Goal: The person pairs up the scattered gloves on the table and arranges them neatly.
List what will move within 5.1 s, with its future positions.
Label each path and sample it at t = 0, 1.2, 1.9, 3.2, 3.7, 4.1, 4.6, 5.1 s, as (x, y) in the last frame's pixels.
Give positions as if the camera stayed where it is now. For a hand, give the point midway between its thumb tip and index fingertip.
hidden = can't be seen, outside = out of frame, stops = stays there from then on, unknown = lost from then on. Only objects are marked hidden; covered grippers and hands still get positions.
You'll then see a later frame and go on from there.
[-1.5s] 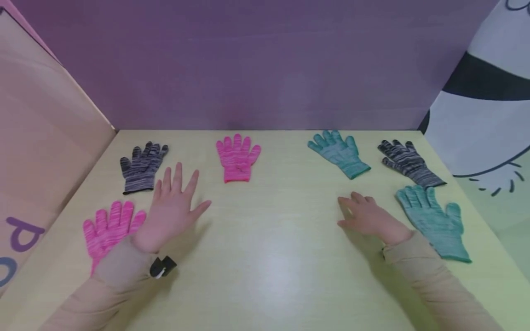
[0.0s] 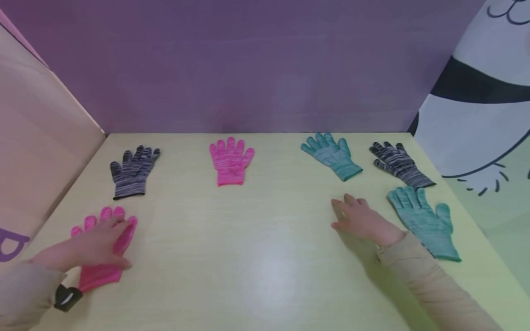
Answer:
pink knit glove: (102, 252) (107, 248) (111, 236) (110, 231) (114, 230) (109, 234) (112, 226) (118, 203)
left hand: (133, 242) (121, 258) (118, 247) (121, 246) (120, 231) (115, 229) (102, 227) (107, 198)

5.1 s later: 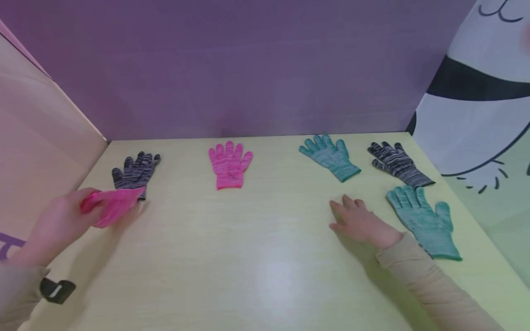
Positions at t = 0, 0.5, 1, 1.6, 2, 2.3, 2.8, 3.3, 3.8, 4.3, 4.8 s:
pink knit glove: (113, 204) (155, 176) (208, 152) (263, 154) (277, 180) (274, 189) (272, 195) (271, 198) (272, 200) stops
left hand: (108, 202) (147, 175) (198, 151) (260, 151) (277, 179) (279, 202) (281, 217) (283, 220) (277, 218) (272, 221) (272, 220)

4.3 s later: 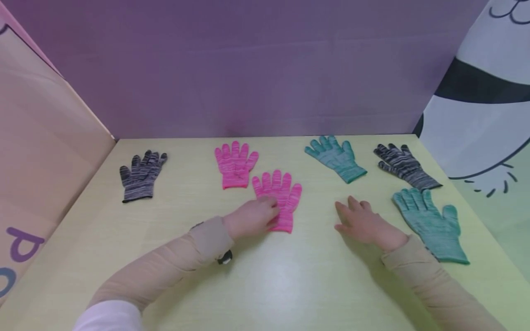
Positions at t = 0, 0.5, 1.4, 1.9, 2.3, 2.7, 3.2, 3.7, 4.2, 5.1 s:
pink knit glove: (236, 166) (236, 166) (236, 166) (236, 166) (236, 166) (236, 166) (234, 165) (234, 165) (231, 163) (241, 147)

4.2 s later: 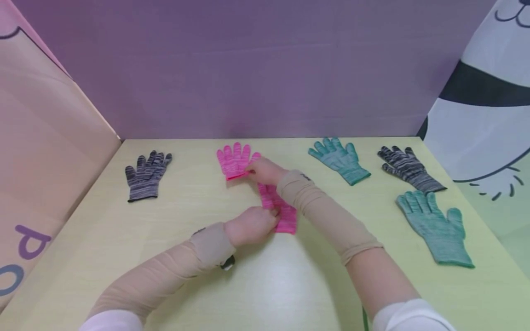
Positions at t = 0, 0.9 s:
pink knit glove: (237, 164) (248, 147)
right hand: (248, 175) (260, 135)

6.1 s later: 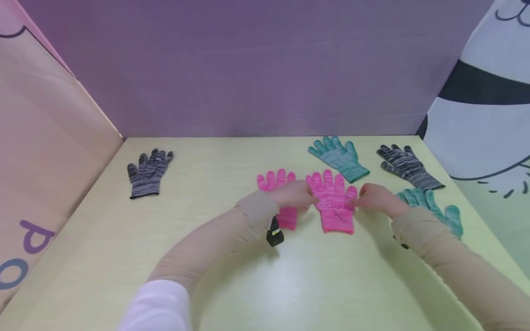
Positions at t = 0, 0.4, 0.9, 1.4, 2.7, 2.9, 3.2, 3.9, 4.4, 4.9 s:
pink knit glove: (334, 201) (333, 201) (334, 201) (334, 201) (335, 200) (334, 200) (334, 201) (335, 201) (335, 194) (311, 184)
left hand: (318, 203) (319, 202) (319, 191) (320, 195) (319, 198) (319, 199) (320, 199) (319, 194) (322, 194) (299, 178)
right hand: (355, 201) (353, 200) (353, 201) (353, 201) (345, 200) (344, 199) (344, 200) (344, 200) (344, 192) (322, 183)

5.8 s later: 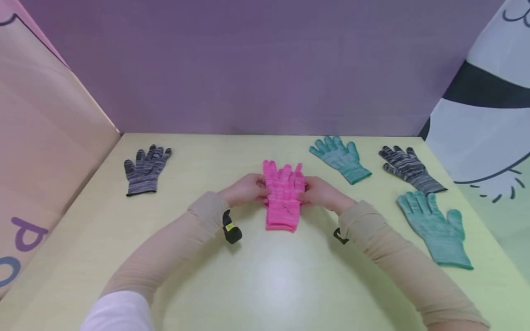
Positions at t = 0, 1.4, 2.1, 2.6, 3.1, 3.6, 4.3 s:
left hand: (273, 190) (266, 199) (266, 202) (266, 202) (265, 202) (264, 199) (265, 172)
right hand: (296, 192) (299, 196) (298, 197) (284, 227) (281, 226) (279, 228) (280, 223)

